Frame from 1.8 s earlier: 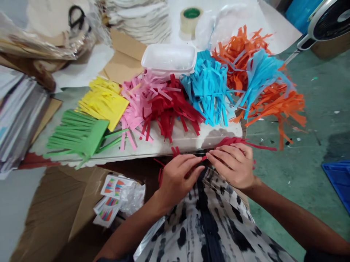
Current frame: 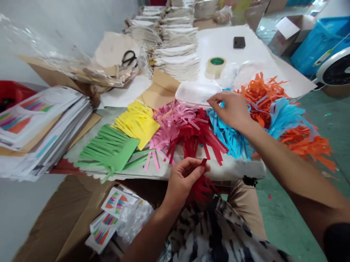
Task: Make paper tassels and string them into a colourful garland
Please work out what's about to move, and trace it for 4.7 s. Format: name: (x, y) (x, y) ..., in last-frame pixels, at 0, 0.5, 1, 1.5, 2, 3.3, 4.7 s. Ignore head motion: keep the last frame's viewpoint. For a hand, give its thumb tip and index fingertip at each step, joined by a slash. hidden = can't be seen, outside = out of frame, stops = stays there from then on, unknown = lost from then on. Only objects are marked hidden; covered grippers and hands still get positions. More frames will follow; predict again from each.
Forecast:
red paper tassel: (201, 187) (194, 190) (202, 190) (204, 197) (207, 201) (216, 199) (245, 191)
left hand: (206, 166)/(204, 166) (197, 164)/(197, 166) (209, 178)/(210, 179) (217, 188)/(219, 188) (222, 195)/(223, 195) (232, 195)/(232, 194) (248, 196)/(244, 203)
right hand: (210, 105)/(207, 107) (207, 100)/(207, 100) (215, 173)/(216, 173) (225, 183)/(226, 182) (227, 190)/(228, 192) (234, 189)/(234, 191) (252, 189)/(250, 195)

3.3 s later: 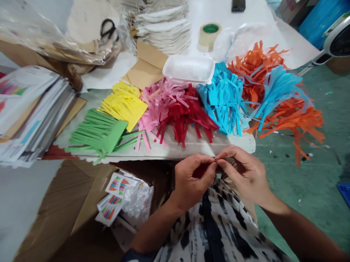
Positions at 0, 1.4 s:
red paper tassel: (201, 170) (230, 162)
left hand: (216, 166)/(217, 165) (232, 166)/(229, 173)
right hand: (218, 160)/(218, 162) (236, 159)/(234, 165)

